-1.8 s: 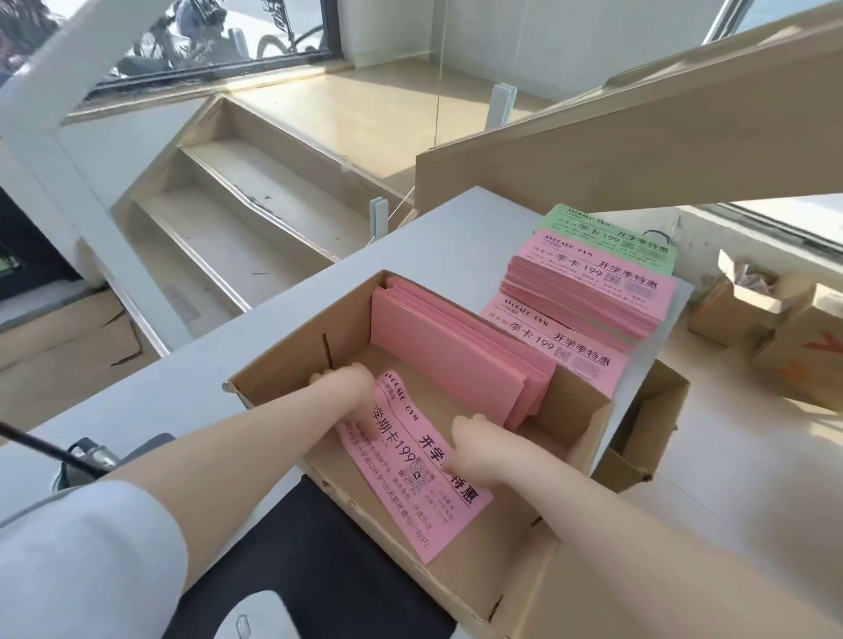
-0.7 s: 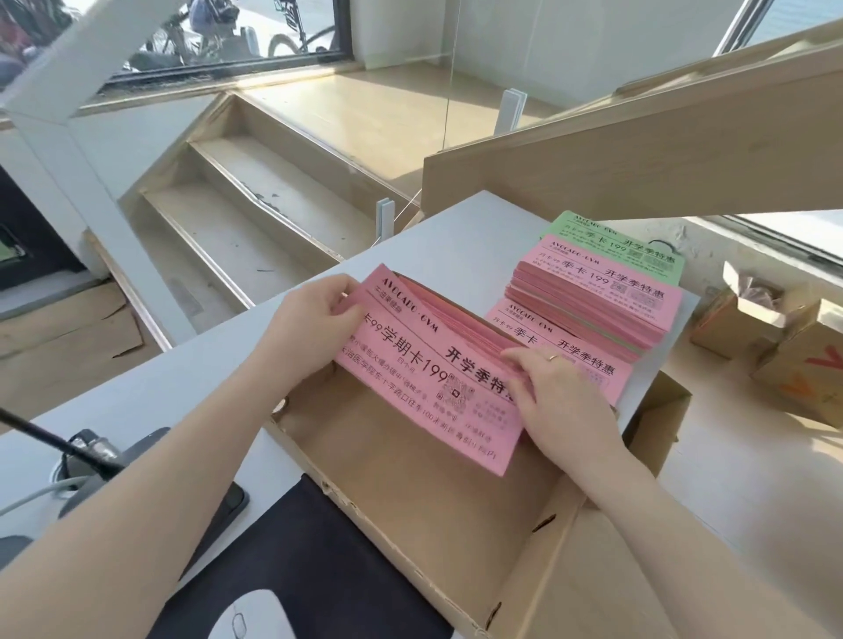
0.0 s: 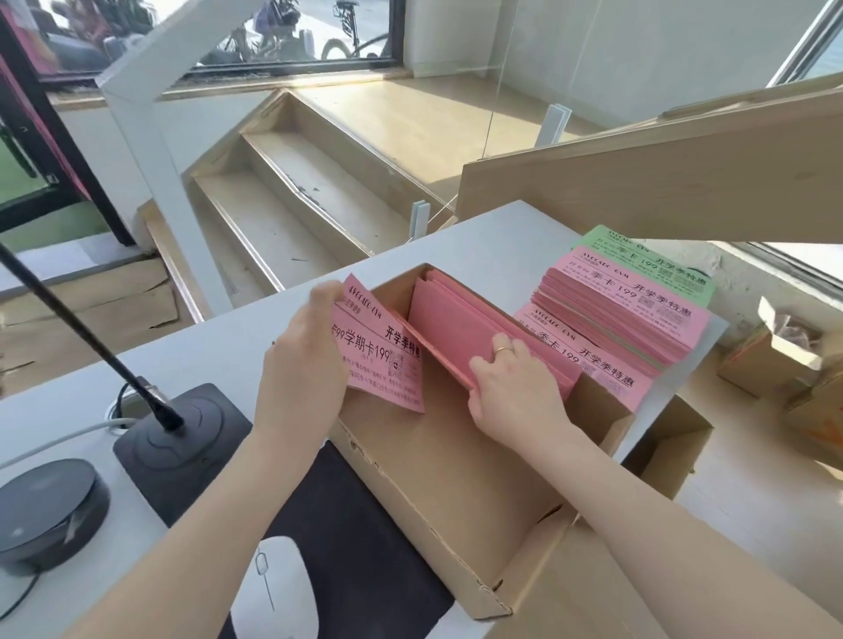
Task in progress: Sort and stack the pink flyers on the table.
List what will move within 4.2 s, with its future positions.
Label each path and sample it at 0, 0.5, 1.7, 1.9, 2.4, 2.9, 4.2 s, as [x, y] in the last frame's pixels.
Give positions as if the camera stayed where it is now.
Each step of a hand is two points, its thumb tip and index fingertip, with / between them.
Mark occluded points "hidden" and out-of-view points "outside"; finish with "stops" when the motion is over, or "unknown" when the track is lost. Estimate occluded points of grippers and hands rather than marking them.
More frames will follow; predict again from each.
thin bunch of pink flyers: [375, 349] [462, 311] [659, 219] [658, 226] [629, 223] [686, 237] hidden
bundle of pink flyers: [472, 345] [511, 369] [794, 256] [710, 275] [701, 266] [712, 265] [609, 332]
left hand: [312, 330]/[338, 294] [440, 323]/[465, 329] [603, 205]/[622, 194] [637, 206]/[641, 224] [597, 261]/[617, 213] [601, 239]/[647, 166] [534, 311]/[542, 310]
right hand: [479, 377]/[481, 365] [535, 313]/[485, 327] [791, 257]/[780, 255] [723, 283]/[711, 281] [727, 302]/[741, 284] [701, 324]/[713, 289] [633, 366]/[637, 350]

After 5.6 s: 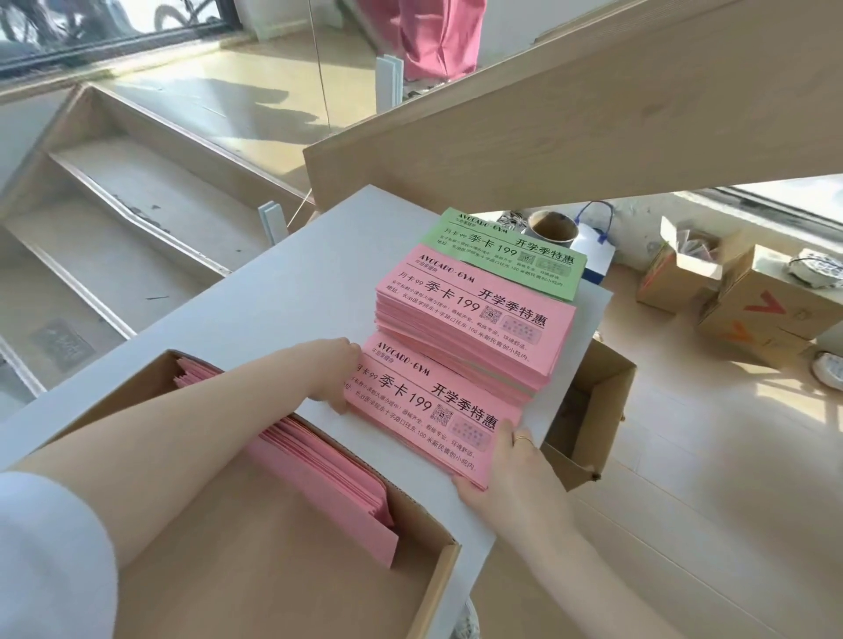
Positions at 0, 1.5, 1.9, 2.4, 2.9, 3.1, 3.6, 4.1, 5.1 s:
bundle of pink flyers: [429, 406] [426, 426] stops
bundle of pink flyers: [306, 474] [238, 475] [234, 547] [234, 407] [441, 249] [457, 287] [446, 369] [461, 379] [454, 387]
left hand: [351, 407]/[347, 363] [243, 483]/[257, 489] [184, 505]/[196, 461] [183, 326]/[237, 281] [391, 244]/[390, 205] [363, 245]/[370, 234] [372, 360]/[371, 354] [381, 358]/[414, 337] [371, 367]/[393, 361]
right hand: [449, 461]/[497, 406] [284, 566]/[261, 520] [216, 585]/[217, 554] [375, 299]/[466, 174] [487, 303]/[485, 270] [510, 318]/[504, 275] [501, 378]/[481, 332] [534, 417]/[541, 385] [504, 421]/[492, 405]

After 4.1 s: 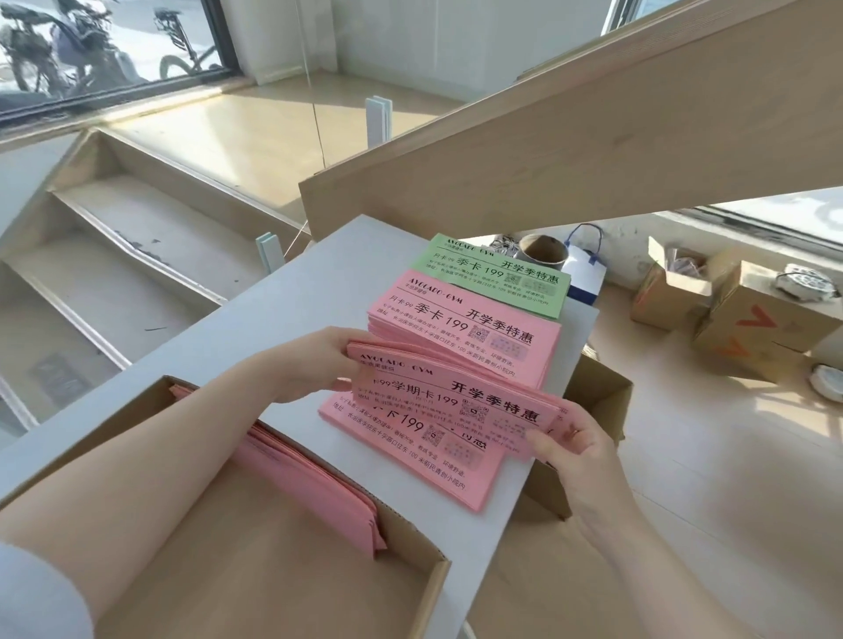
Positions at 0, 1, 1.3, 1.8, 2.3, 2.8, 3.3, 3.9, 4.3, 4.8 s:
bundle of pink flyers: [450, 398] [443, 405] [439, 399] [419, 423] [425, 430] [423, 423] [420, 438] stops
bundle of pink flyers: [296, 481] [296, 481] [296, 481] [296, 481] [296, 481] [296, 481] [296, 481] [296, 481] [296, 481] [231, 546]
left hand: [372, 379]/[404, 358] [362, 388]/[383, 382] [361, 370]/[377, 365] [356, 376]/[350, 370] [353, 443]/[340, 399] [343, 444]/[337, 399] [360, 373]/[356, 323] [161, 514]/[186, 488] [148, 551]/[176, 522] [155, 499]/[115, 485]
right hand: [523, 432]/[527, 401] [494, 438]/[481, 422] [489, 429]/[481, 406] [474, 450]/[481, 428] [431, 510]/[495, 427] [439, 481]/[484, 426] [451, 433]/[474, 412] [326, 552]/[325, 500] [366, 554]/[345, 510] [279, 579]/[231, 532]

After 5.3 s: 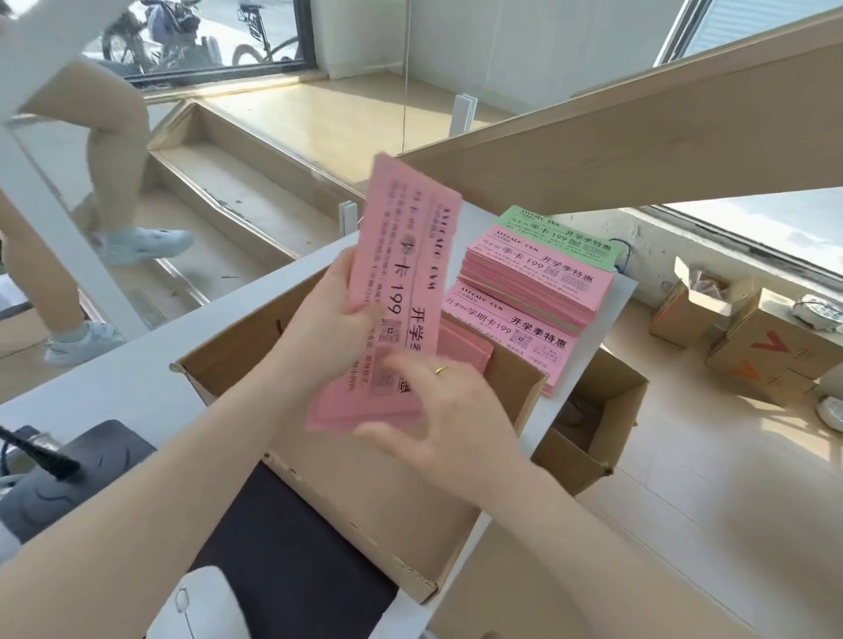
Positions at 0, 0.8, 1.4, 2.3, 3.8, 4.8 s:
bundle of pink flyers: [393, 296] [543, 261] [534, 291] [524, 302] [503, 332] [514, 314]
bundle of pink flyers: [464, 345] [464, 345] [464, 345] [464, 345] [464, 345] [415, 322]
left hand: [380, 298]/[394, 253] [486, 240]/[505, 226] [478, 271]/[487, 263] [469, 293]/[477, 278] [445, 298]/[442, 296] [391, 326]/[401, 299]
right hand: [360, 412]/[382, 364] [589, 272]/[575, 249] [584, 305]/[594, 282] [565, 312]/[572, 301] [565, 340]/[574, 378] [474, 385]/[463, 347]

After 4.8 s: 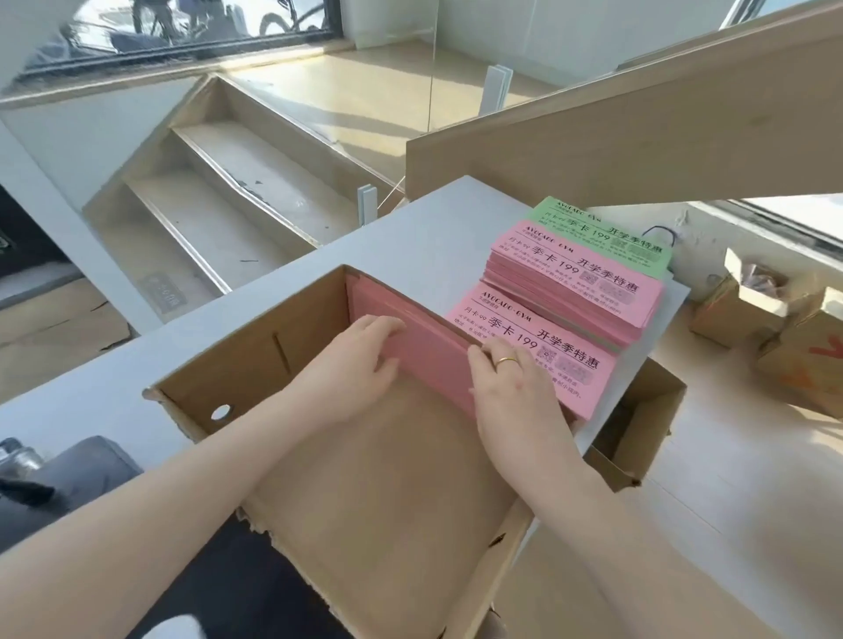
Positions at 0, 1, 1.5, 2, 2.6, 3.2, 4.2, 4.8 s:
bundle of pink flyers: [424, 345] [388, 339] [545, 272] [570, 306] [574, 333] [573, 329] [573, 326] [533, 348]
left hand: [395, 351]/[409, 317] [362, 338]/[374, 282] [454, 220]/[444, 181] [492, 276]/[499, 273] [521, 270]/[519, 282] [522, 255]/[524, 271] [495, 291]/[515, 284] [471, 304]/[471, 296]
right hand: [491, 421]/[480, 376] [454, 361]/[450, 320] [600, 324]/[587, 279] [622, 301]/[598, 273] [623, 345]/[628, 324] [656, 305]/[654, 316] [602, 362]/[609, 336] [587, 377]/[582, 372]

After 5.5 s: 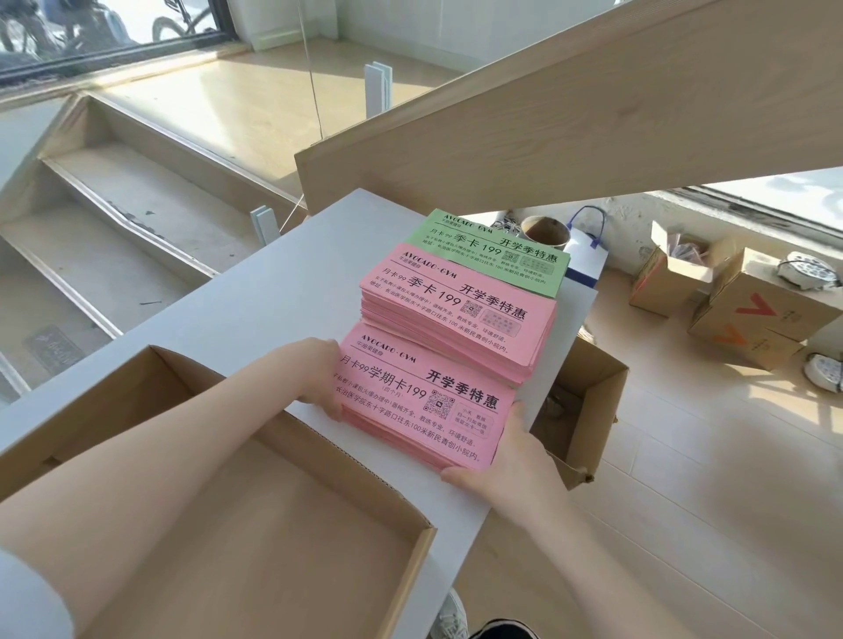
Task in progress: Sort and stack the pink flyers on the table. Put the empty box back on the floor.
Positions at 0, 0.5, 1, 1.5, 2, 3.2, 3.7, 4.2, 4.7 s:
shallow cardboard box: [204, 514] [204, 514] [204, 514] [204, 514] [221, 564] [738, 406] [681, 433] [568, 380] [546, 419]
left hand: [345, 415]/[330, 369] [340, 408]/[331, 361] [342, 411]/[334, 341] [333, 319]/[335, 272] outside [728, 439]/[721, 374] [652, 434]/[631, 431] [567, 423]/[561, 421] [560, 447]/[554, 440]
right hand: [435, 473]/[487, 401] [433, 460]/[505, 390] [441, 476]/[516, 389] [395, 367]/[390, 360] [294, 442]/[278, 423] outside [771, 438]/[770, 448] [622, 372]/[614, 369] [588, 389]/[577, 382]

